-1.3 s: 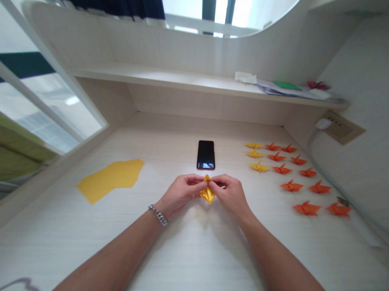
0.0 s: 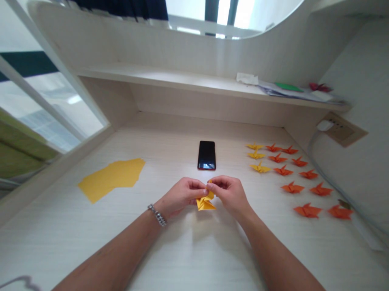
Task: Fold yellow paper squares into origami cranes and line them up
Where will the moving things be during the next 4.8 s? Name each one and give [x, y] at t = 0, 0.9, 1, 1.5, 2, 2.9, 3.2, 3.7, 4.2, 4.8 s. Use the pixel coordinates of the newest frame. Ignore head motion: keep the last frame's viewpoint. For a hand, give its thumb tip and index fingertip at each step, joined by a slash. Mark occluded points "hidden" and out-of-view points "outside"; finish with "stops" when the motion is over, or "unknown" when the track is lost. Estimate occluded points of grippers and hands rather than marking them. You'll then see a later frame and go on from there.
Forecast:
partly folded yellow paper: [206, 200] [206, 202] [206, 202] [208, 192] [207, 189] [206, 192] [206, 192] [206, 189] [206, 195] [206, 193]
left hand: [210, 193]/[211, 194] [211, 195]/[211, 199] [210, 193]/[211, 196] [210, 187]/[212, 184] [209, 184]/[210, 179] [208, 185]/[207, 185] [207, 184]/[207, 184] [207, 182]/[207, 181] [209, 185]/[207, 186] [205, 178]/[206, 182]

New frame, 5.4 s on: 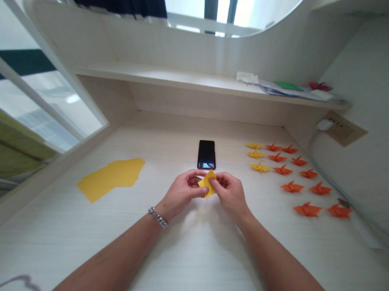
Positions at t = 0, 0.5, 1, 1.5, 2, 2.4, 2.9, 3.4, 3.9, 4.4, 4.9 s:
left hand: [210, 191]/[210, 176] [205, 183]/[206, 180] [206, 184]/[206, 181] [211, 188]/[208, 181] [210, 192]/[209, 181] [205, 184]/[205, 177] [206, 179]/[207, 179] [206, 181]/[208, 182] [208, 183]/[210, 176] stops
right hand: [211, 179]/[209, 180] [211, 182]/[210, 179] [210, 185]/[211, 182] [211, 181]/[215, 174] [210, 181]/[212, 176] [211, 181]/[211, 181] [216, 175]/[214, 177] [211, 182]/[209, 182] stops

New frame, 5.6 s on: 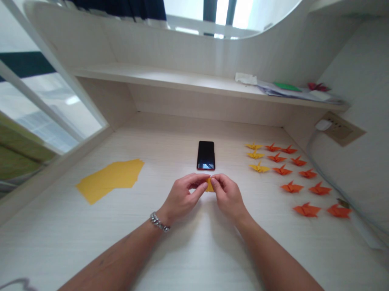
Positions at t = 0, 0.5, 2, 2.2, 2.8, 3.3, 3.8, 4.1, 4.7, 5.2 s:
partly folded yellow paper: [210, 185] [204, 178] [202, 191] [202, 191] [204, 195] [204, 196] [205, 194] [198, 186] [203, 189] [202, 186]
left hand: [208, 186]/[211, 177] [208, 183]/[206, 171] [204, 186]/[208, 183] [205, 187]/[208, 182] [206, 190]/[209, 188] [204, 190]/[208, 187] [208, 190]/[212, 180] [199, 185]/[204, 178] [205, 185]/[206, 181] [207, 180]/[204, 177]
right hand: [212, 181]/[208, 181] [212, 185]/[207, 184] [210, 181]/[211, 183] [210, 181]/[210, 184] [211, 182]/[210, 184] [210, 185]/[210, 187] [212, 182]/[210, 184] [203, 188]/[206, 180] [210, 185]/[203, 182] [211, 179]/[206, 179]

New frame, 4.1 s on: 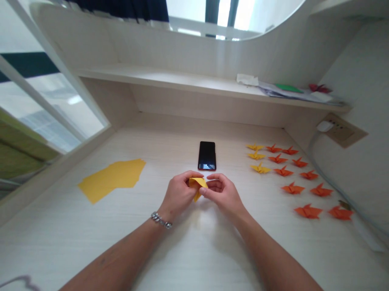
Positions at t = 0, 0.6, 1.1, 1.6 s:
left hand: [200, 184]/[205, 178] [206, 185]/[207, 181] [208, 180]/[205, 177] [209, 185]/[209, 180]
right hand: [204, 188]/[207, 180] [211, 185]/[204, 182] [212, 179]/[207, 179] [208, 184]/[206, 181]

